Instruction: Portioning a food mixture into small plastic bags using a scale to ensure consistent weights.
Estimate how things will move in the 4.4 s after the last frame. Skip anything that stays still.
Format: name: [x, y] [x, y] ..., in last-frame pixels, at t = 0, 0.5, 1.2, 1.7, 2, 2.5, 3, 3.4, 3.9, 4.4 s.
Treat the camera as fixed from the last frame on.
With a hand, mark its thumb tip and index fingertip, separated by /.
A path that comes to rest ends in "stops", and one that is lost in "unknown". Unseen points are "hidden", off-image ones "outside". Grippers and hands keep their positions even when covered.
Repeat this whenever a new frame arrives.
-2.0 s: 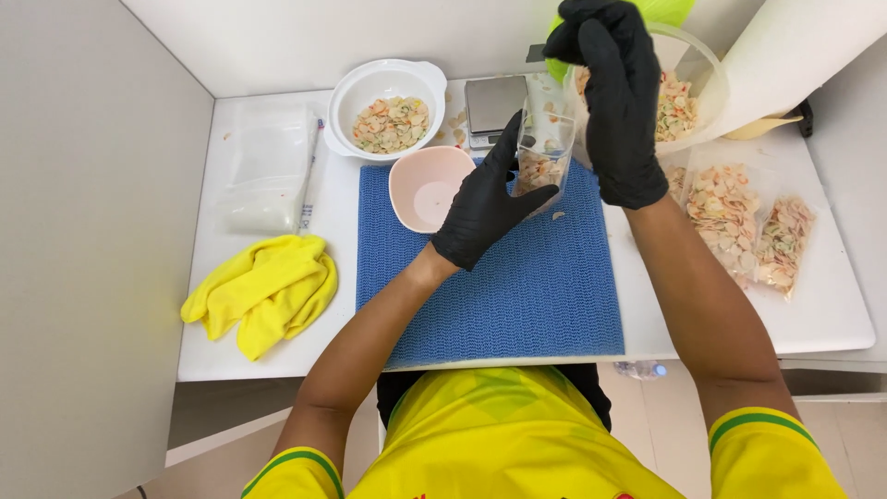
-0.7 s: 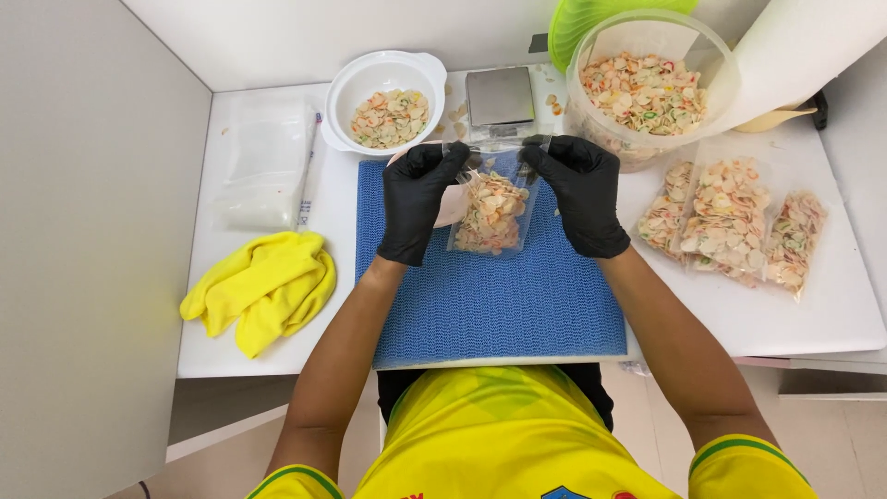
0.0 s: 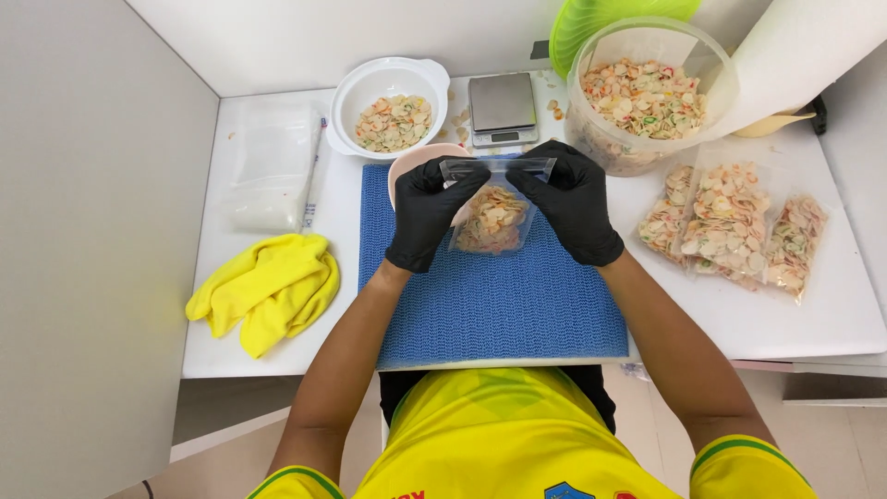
clear zip bag filled with dried chips: [493, 209] [491, 215] [715, 148] [789, 211] [789, 226] stops
small pink bowl: [430, 183] [430, 183] [430, 183] [430, 183] [430, 183] [430, 183] [455, 139] [499, 73] [507, 70] [507, 70]
left hand: [486, 175]/[478, 168] [495, 196]/[491, 186] [398, 143]/[419, 133] [417, 136]/[420, 127] [419, 136]/[420, 124] [390, 125]/[395, 118] [364, 127]/[376, 113] [429, 142]/[427, 133] [487, 159]/[478, 134] [496, 159]/[480, 145]
right hand: [507, 172]/[517, 160] [499, 193]/[502, 184] [807, 86]/[805, 94] [826, 156]/outside [797, 171]/[820, 170] [665, 161]/[671, 131] [489, 186]/[483, 183] [517, 116]/[515, 115] [518, 123]/[519, 98] [654, 80]/[666, 53]

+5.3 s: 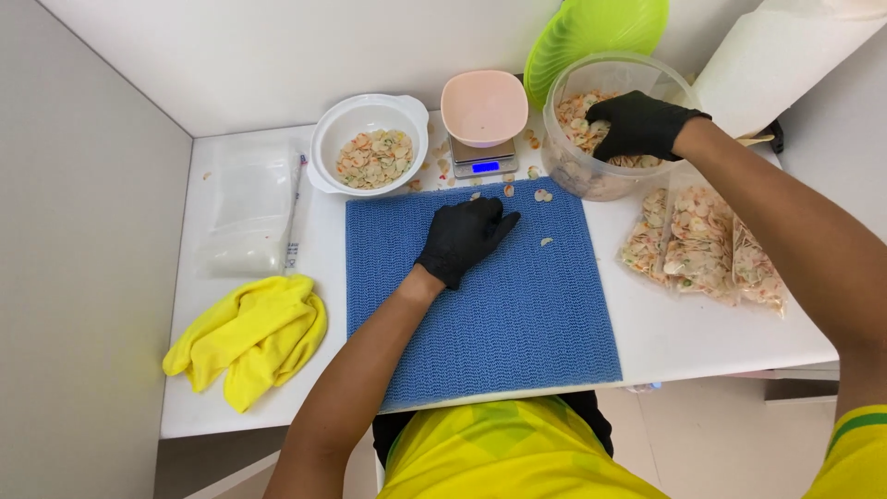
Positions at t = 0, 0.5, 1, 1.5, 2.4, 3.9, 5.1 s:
handful of dried chips: [599, 130] [614, 110] [619, 109] [622, 89] [481, 122] [481, 122] hidden
handful of dried chips: hidden hidden hidden hidden hidden [611, 108] [482, 114]
right hand: [592, 159]/[590, 119] [608, 134]/[600, 114] [613, 131]/[607, 114] [618, 111]/[608, 96] [477, 116]/[464, 90] [598, 137]/[596, 122] [485, 82]/[483, 62]

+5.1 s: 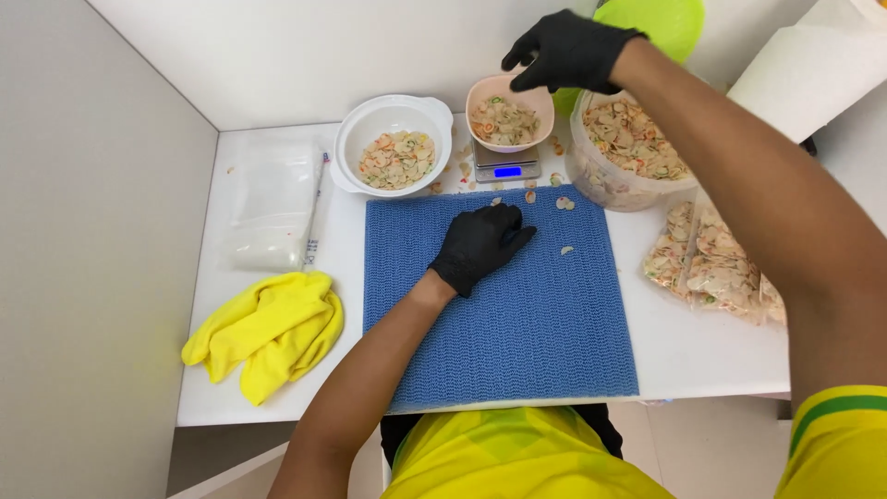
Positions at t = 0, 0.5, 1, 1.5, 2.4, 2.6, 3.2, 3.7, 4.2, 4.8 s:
handful of dried chips: hidden hidden hidden hidden [623, 150] [619, 146] [638, 113] [633, 113] [629, 74] [650, 103]
right hand: [511, 87]/[509, 66] [508, 95]/[487, 91] [602, 162]/[600, 123] [601, 163]/[589, 125] [610, 179]/[610, 135] [610, 171]/[617, 132] [628, 138]/[628, 100] [623, 135]/[623, 105] [620, 103]/[610, 64] [637, 130]/[639, 97]

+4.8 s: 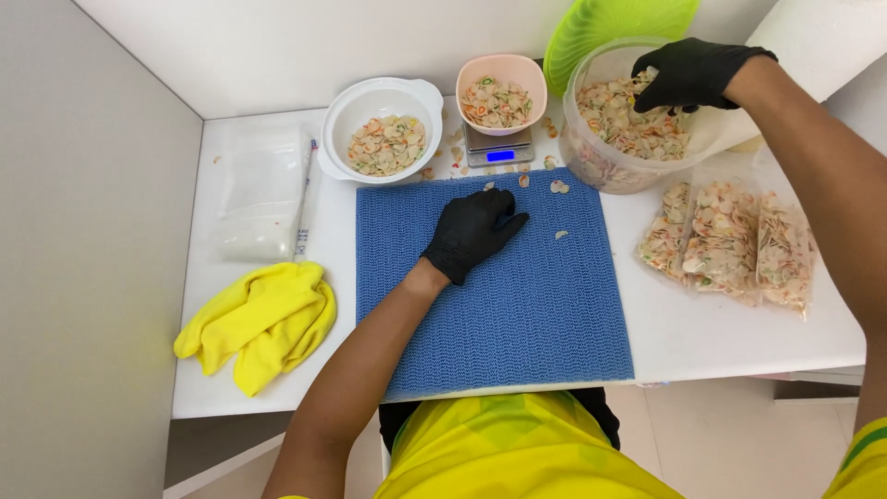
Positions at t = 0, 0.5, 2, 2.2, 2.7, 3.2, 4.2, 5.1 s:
handful of dried chips: [644, 80] [521, 33] [489, 97] hidden hidden hidden hidden hidden
right hand: [632, 108]/[634, 74] [516, 65]/[512, 43] [491, 85]/[498, 54] [480, 107]/[492, 74] [496, 61]/[485, 53] [468, 32]/[467, 13] [502, 56]/[512, 45] [457, 62]/[459, 46]

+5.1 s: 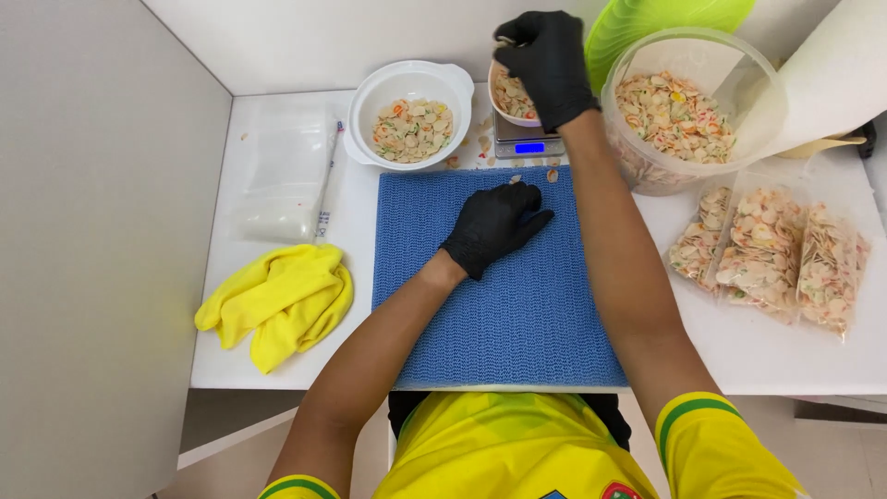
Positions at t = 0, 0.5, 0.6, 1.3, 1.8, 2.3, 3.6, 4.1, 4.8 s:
left hand: [550, 215]/[533, 212] [548, 214]/[536, 206] [548, 214]/[536, 206] [543, 215]/[536, 206] [541, 218]/[538, 204] [549, 214]/[535, 211] [548, 211]/[537, 205] [518, 179]/[504, 153] [511, 161]/[507, 152]

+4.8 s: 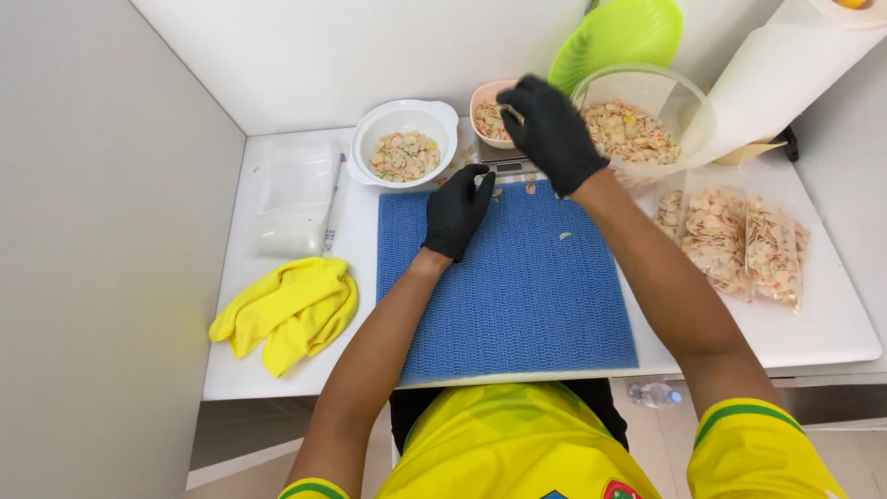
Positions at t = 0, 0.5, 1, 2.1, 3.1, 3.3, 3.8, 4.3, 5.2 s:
small pink bowl: [507, 114] [504, 132] [504, 166] [498, 196] stops
empty clear zip bag: hidden hidden hidden [295, 196] [490, 164] [503, 150] [473, 196] [474, 212] [521, 159]
left hand: [492, 176]/[488, 169] [461, 162]/[471, 173] [449, 150]/[462, 151] [342, 191]/[320, 193] [435, 153]/[428, 127] [429, 186]/[388, 149] [508, 207]/[462, 151] [507, 233]/[482, 159] [439, 177]/[439, 147]
right hand: [502, 110]/[496, 106] [517, 177]/[514, 163] [517, 210]/[516, 209] [527, 196]/[530, 180] [533, 153]/[551, 133] [545, 145]/[577, 128] [504, 193]/[492, 185] [483, 213]/[481, 202] [581, 132]/[574, 134]

